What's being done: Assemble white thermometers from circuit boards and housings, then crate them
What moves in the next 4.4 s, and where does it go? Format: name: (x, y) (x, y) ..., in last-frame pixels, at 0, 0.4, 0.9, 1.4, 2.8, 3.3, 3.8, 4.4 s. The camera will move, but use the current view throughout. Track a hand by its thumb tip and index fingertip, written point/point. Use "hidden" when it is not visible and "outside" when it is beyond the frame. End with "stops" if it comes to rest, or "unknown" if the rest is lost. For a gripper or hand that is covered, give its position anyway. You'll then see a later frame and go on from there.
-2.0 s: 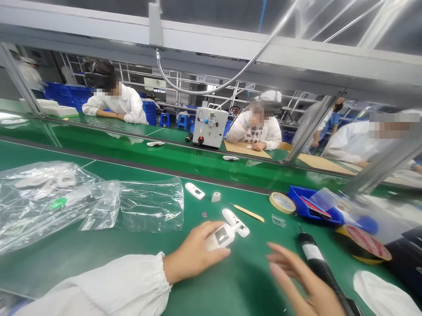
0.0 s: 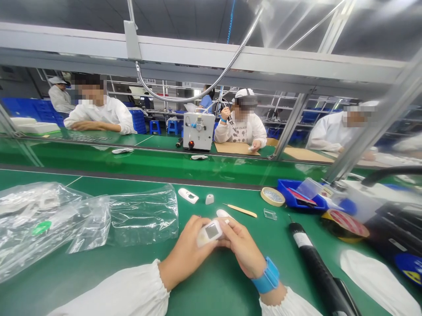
white thermometer front housing: (209, 233) (215, 228) (207, 246) (216, 228) (195, 225) (196, 229) (200, 231) (203, 232)
circuit board with display and probe: (212, 231) (218, 228) (212, 241) (220, 227) (221, 228) (227, 247) (223, 248) (223, 248)
left hand: (215, 239)/(216, 226) (217, 231)/(220, 230) (212, 226)/(221, 239) (217, 230)/(220, 233) (199, 209)/(206, 218) (196, 208)/(208, 220) (201, 212)/(209, 221) (205, 218)/(212, 219)
right hand: (220, 218)/(213, 221) (223, 216)/(215, 217) (220, 219)/(219, 230) (215, 228)/(215, 219) (224, 227)/(223, 219) (230, 250)/(228, 236) (225, 242)/(221, 231) (206, 233)/(203, 238)

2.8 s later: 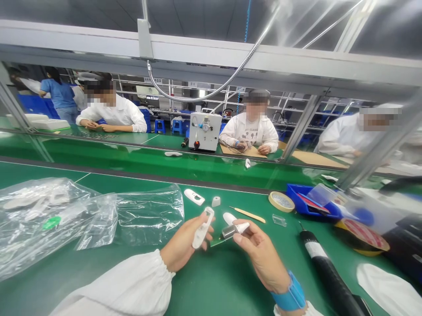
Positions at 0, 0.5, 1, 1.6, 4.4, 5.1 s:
white thermometer front housing: (202, 228) (203, 232) (208, 235) (212, 237) (205, 229) (202, 228)
circuit board with display and probe: (229, 233) (234, 253) stops
small white button piece: hidden hidden hidden hidden (225, 233) (414, 297)
left hand: (207, 212)/(214, 221) (204, 211)/(216, 223) (209, 215)/(218, 225) (214, 221)/(222, 223) (207, 209)/(210, 211) (211, 222)/(209, 209)
right hand: (234, 232)/(232, 224) (239, 257)/(237, 241) (234, 248)/(230, 236) (215, 238)/(211, 243) (232, 240)/(234, 244) (384, 295)/(372, 288)

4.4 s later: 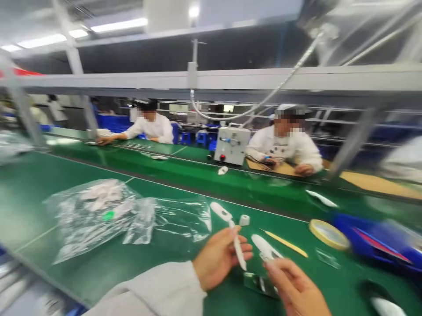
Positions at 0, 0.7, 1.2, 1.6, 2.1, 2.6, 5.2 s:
white thermometer front housing: (238, 248) (233, 245) (233, 250) (235, 266) (207, 277) (190, 287) (149, 276)
small white button piece: (266, 256) outside outside outside stops
left hand: (240, 227)/(242, 229) (244, 242)/(239, 226) (232, 234)/(237, 234) (225, 249)/(226, 249) (202, 274)/(213, 260) (200, 297)/(199, 260) (160, 270)/(159, 264)
right hand: (270, 267)/(271, 272) outside outside unknown

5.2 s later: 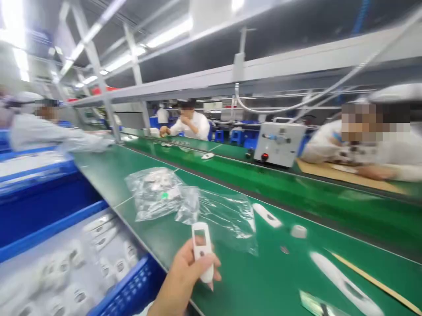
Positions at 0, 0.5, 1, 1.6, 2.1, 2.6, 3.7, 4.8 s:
white thermometer front housing: (203, 252) (135, 220) (137, 212) (137, 212) (145, 217) (144, 215) (259, 299) (268, 304)
left hand: (213, 249)/(210, 245) (145, 219)/(143, 219) (145, 211)/(145, 213) (140, 210)/(143, 211) (151, 209)/(153, 213) (151, 207)/(154, 211) outside/(275, 313) outside/(282, 304)

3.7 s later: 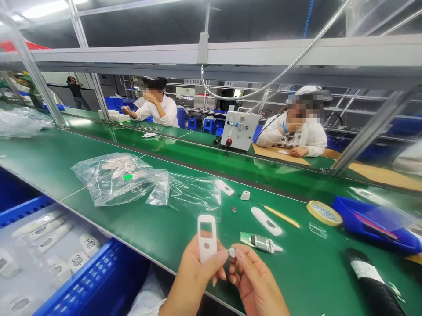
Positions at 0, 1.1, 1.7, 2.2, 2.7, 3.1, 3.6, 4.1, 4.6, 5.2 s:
white thermometer front housing: (207, 240) (216, 244) (223, 246) (228, 247) (229, 247) (228, 247) (227, 247) (229, 250) stops
small white button piece: (232, 252) (236, 252) (231, 263) (233, 262) (230, 253) (228, 250) (228, 255) (229, 258) stops
left hand: (228, 249)/(218, 246) (220, 249)/(225, 241) (234, 254)/(234, 247) (235, 257)/(241, 253) (238, 259)/(243, 245) (232, 249)/(243, 246) (229, 248)/(239, 242) (231, 251)/(241, 247) (231, 250)/(236, 241) (232, 250)/(240, 246)
right hand: (237, 247)/(230, 249) (242, 247)/(238, 256) (245, 274)/(232, 273) (240, 256)/(237, 263) (235, 253)/(233, 258) (233, 252)/(234, 256) (236, 251)/(231, 250) (235, 252)/(231, 257) (235, 253)/(232, 256) (233, 255)/(230, 262)

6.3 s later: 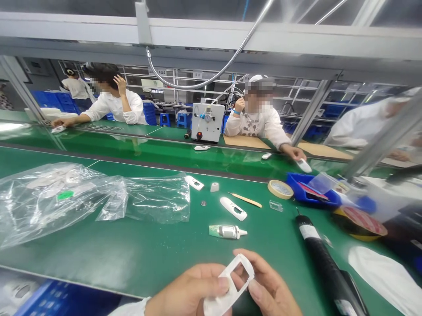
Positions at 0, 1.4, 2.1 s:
white thermometer front housing: (229, 285) (201, 202) (198, 203)
small white button piece: (223, 291) (198, 208) (194, 208)
left hand: (231, 272)/(242, 286) (214, 213)/(208, 212) (214, 216)/(208, 211)
right hand: (250, 278)/(234, 252) (231, 231)/(230, 223) (237, 222)/(227, 233)

